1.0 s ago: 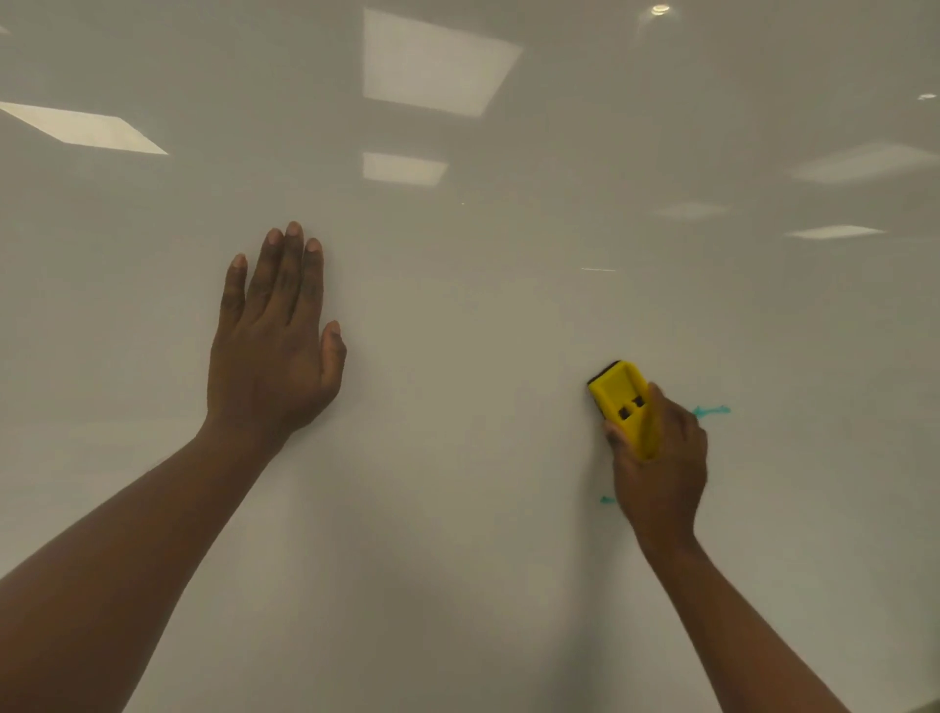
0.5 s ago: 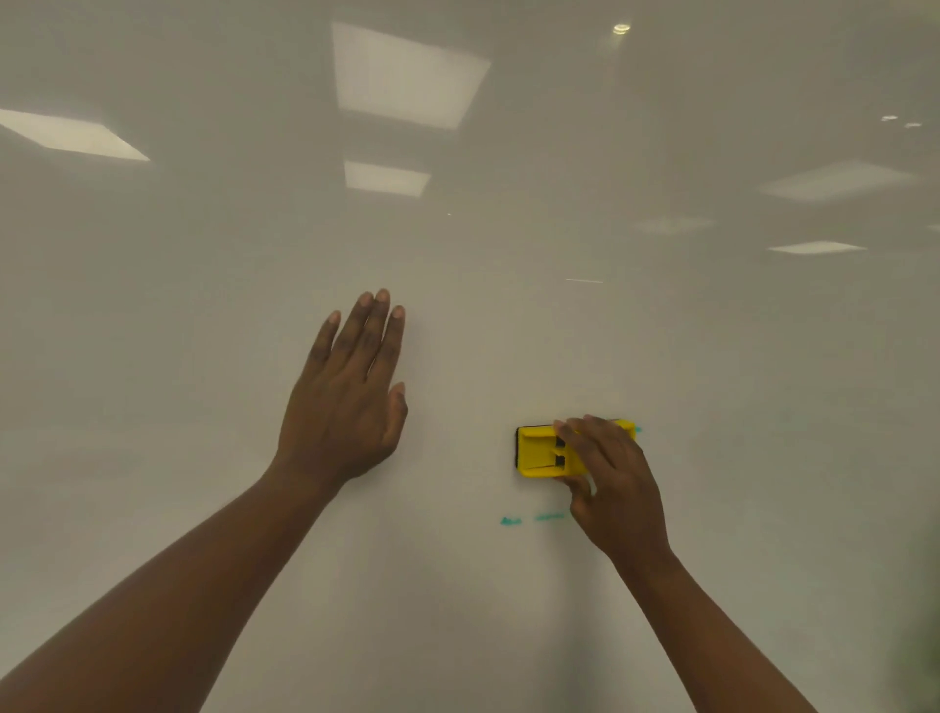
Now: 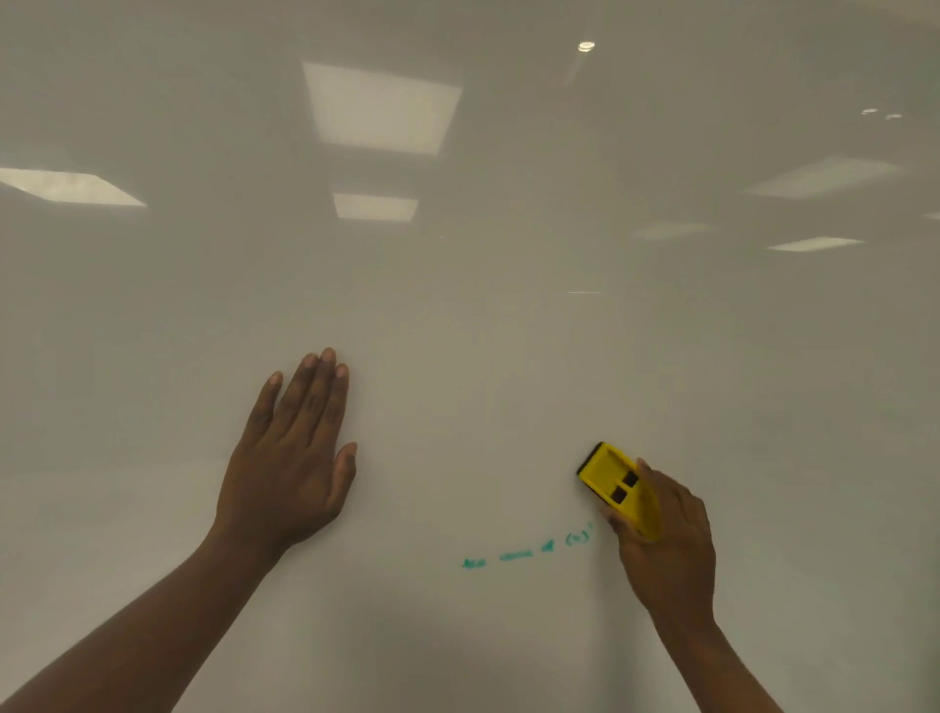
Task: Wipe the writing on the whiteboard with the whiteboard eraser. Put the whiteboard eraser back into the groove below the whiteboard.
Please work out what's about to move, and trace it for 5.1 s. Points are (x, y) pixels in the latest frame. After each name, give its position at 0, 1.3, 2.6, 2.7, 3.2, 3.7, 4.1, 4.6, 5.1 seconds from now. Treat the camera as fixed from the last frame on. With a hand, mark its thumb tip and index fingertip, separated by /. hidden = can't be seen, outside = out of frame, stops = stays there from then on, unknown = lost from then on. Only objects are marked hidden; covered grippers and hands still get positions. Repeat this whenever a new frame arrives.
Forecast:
yellow whiteboard eraser: (626, 492) (614, 557) outside outside outside outside outside outside outside
left hand: (346, 436)/(334, 364) (347, 438)/(334, 364) (349, 712)/(357, 655) outside/(361, 699) outside outside outside outside outside
right hand: (606, 514)/(642, 461) (595, 582)/(640, 536) outside/(385, 652) outside/(383, 666) outside outside outside outside outside

